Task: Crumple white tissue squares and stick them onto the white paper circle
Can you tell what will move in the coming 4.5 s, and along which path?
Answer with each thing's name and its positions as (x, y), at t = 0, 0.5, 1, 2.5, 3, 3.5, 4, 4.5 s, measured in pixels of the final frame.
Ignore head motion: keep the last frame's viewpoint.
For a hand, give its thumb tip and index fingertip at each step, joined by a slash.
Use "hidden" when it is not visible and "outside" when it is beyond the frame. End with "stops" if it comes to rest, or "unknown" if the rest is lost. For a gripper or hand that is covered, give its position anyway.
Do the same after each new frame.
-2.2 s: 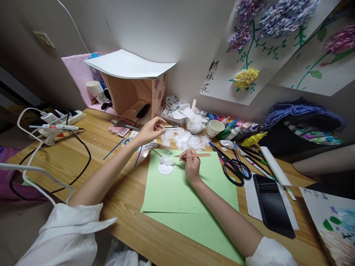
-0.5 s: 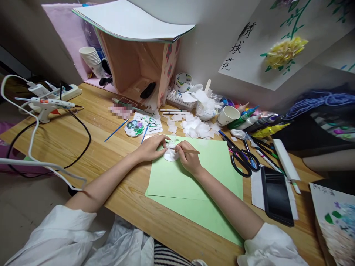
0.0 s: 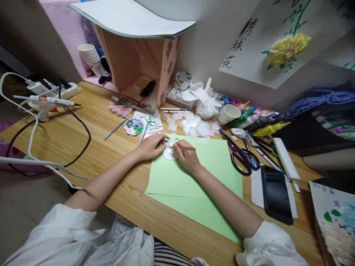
wooden craft stick: (185, 149) (180, 146) (183, 147) (208, 153) (208, 153) (210, 156) (213, 153) (217, 154)
white tissue square: hidden hidden hidden (171, 124) (172, 132) (174, 127) (207, 95) (199, 119)
left hand: (166, 146)/(170, 140) (165, 145)/(169, 141) (165, 144)/(169, 140) (173, 137)/(171, 137) (174, 130)/(172, 132) (174, 126)/(171, 126) (207, 90)/(209, 92) (199, 121)/(202, 120)
right hand: (175, 145)/(174, 151) (172, 143)/(172, 149) (175, 144)/(173, 150) (203, 147)/(197, 156) (204, 147)/(198, 156) (205, 150)/(198, 155) (210, 146)/(201, 152) (211, 152)/(206, 151)

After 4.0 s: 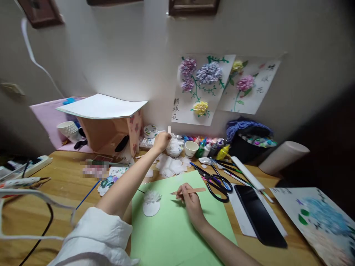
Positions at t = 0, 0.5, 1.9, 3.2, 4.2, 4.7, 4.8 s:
wooden craft stick: (189, 191) (192, 192) (187, 190) (174, 203) (170, 197) stops
white tissue square: (171, 140) (169, 163) (152, 166) (153, 200) stops
left hand: (170, 137)/(172, 138) (168, 165)/(171, 163) (152, 168)/(151, 163) (146, 191)/(149, 189) stops
right hand: (183, 186)/(179, 194) (186, 192)/(182, 191) (180, 188)/(174, 186) (164, 203)/(163, 208) (162, 197)/(160, 204) stops

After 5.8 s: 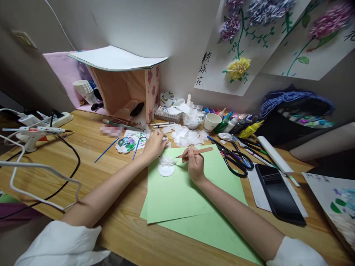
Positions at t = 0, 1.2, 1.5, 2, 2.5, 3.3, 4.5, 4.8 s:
wooden craft stick: (195, 153) (188, 156) (185, 155) (186, 156) (188, 157) (194, 157) (188, 160) (185, 156)
white tissue square: (167, 143) (173, 161) (172, 163) (173, 163) (173, 163) (172, 163) hidden hidden
white tissue square: hidden hidden (164, 141) (164, 141) (164, 141) (158, 139) (172, 168) (172, 165)
left hand: (166, 142)/(166, 140) (170, 150)/(169, 152) (163, 146)/(162, 152) (163, 146)/(162, 151) (162, 143)/(161, 148) (158, 138)/(155, 134) (173, 165)/(172, 165) (160, 150)/(159, 152)
right hand: (189, 149)/(183, 158) (180, 155)/(180, 165) (177, 155)/(178, 165) (177, 155)/(178, 166) (180, 154)/(180, 165) (188, 152)/(184, 162) (180, 158)/(179, 167) (177, 156)/(178, 166)

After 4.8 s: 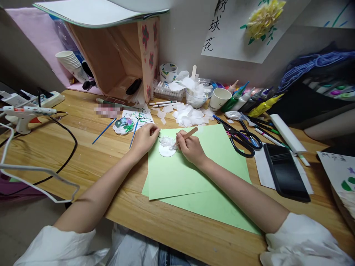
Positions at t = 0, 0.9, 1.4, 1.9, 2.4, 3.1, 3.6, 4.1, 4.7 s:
wooden craft stick: (187, 135) (187, 134) (188, 138) (191, 137) (185, 136) (196, 133) (196, 133) (198, 138) (184, 146)
white tissue square: hidden hidden hidden hidden (160, 114) (160, 114) (159, 112) (166, 144) (168, 147)
left hand: (160, 130)/(159, 132) (159, 131)/(159, 133) (159, 131)/(159, 133) (159, 131)/(159, 133) (158, 131)/(159, 133) (157, 120)/(157, 119) (157, 110)/(156, 111) (164, 149)/(163, 149) (167, 145)/(165, 146)
right hand: (178, 135)/(179, 146) (178, 134)/(179, 145) (179, 136)/(179, 147) (181, 135)/(180, 146) (176, 136)/(178, 146) (189, 128)/(185, 140) (189, 129)/(184, 141) (191, 132)/(184, 142) (173, 142)/(174, 150)

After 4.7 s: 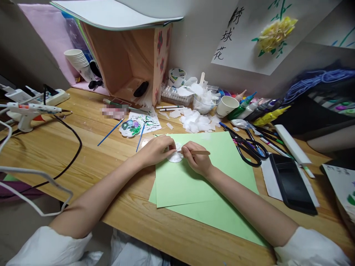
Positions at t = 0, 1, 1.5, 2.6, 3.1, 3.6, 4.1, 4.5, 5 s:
wooden craft stick: (195, 152) (198, 147) (193, 145) (193, 144) (199, 148) (197, 154) (195, 148) (194, 145) (201, 146)
left hand: (175, 151)/(174, 151) (164, 134)/(163, 138) (164, 135)/(164, 139) (165, 135)/(164, 139) (165, 135)/(164, 139) (176, 155)/(175, 156) stops
right hand: (183, 148)/(183, 156) (187, 145)/(186, 154) (182, 144)/(182, 153) (182, 143)/(182, 153) (188, 145)/(186, 155) (185, 150)/(185, 159) (184, 144)/(185, 155) (183, 143)/(184, 154) (189, 142)/(187, 154)

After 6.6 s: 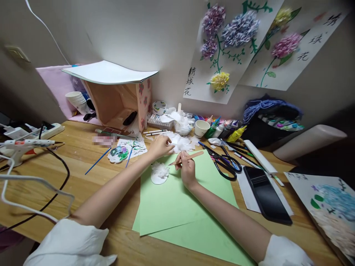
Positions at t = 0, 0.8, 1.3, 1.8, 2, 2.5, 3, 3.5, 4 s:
wooden craft stick: (188, 157) (190, 159) (183, 167) (179, 174) (174, 179) (167, 179) (166, 176) stops
white tissue square: (173, 144) (161, 148) (158, 174) (145, 174) (150, 174) (154, 175) stops
left hand: (174, 145)/(171, 144) (162, 145)/(159, 146) (156, 171)/(157, 172) (146, 169)/(145, 171) (149, 169)/(149, 171) (151, 168)/(152, 169) stops
right hand: (182, 152)/(178, 161) (184, 153)/(179, 161) (175, 163)/(170, 169) (169, 171)/(166, 177) (164, 177)/(161, 180) (156, 179)/(155, 181) (157, 176)/(156, 179) stops

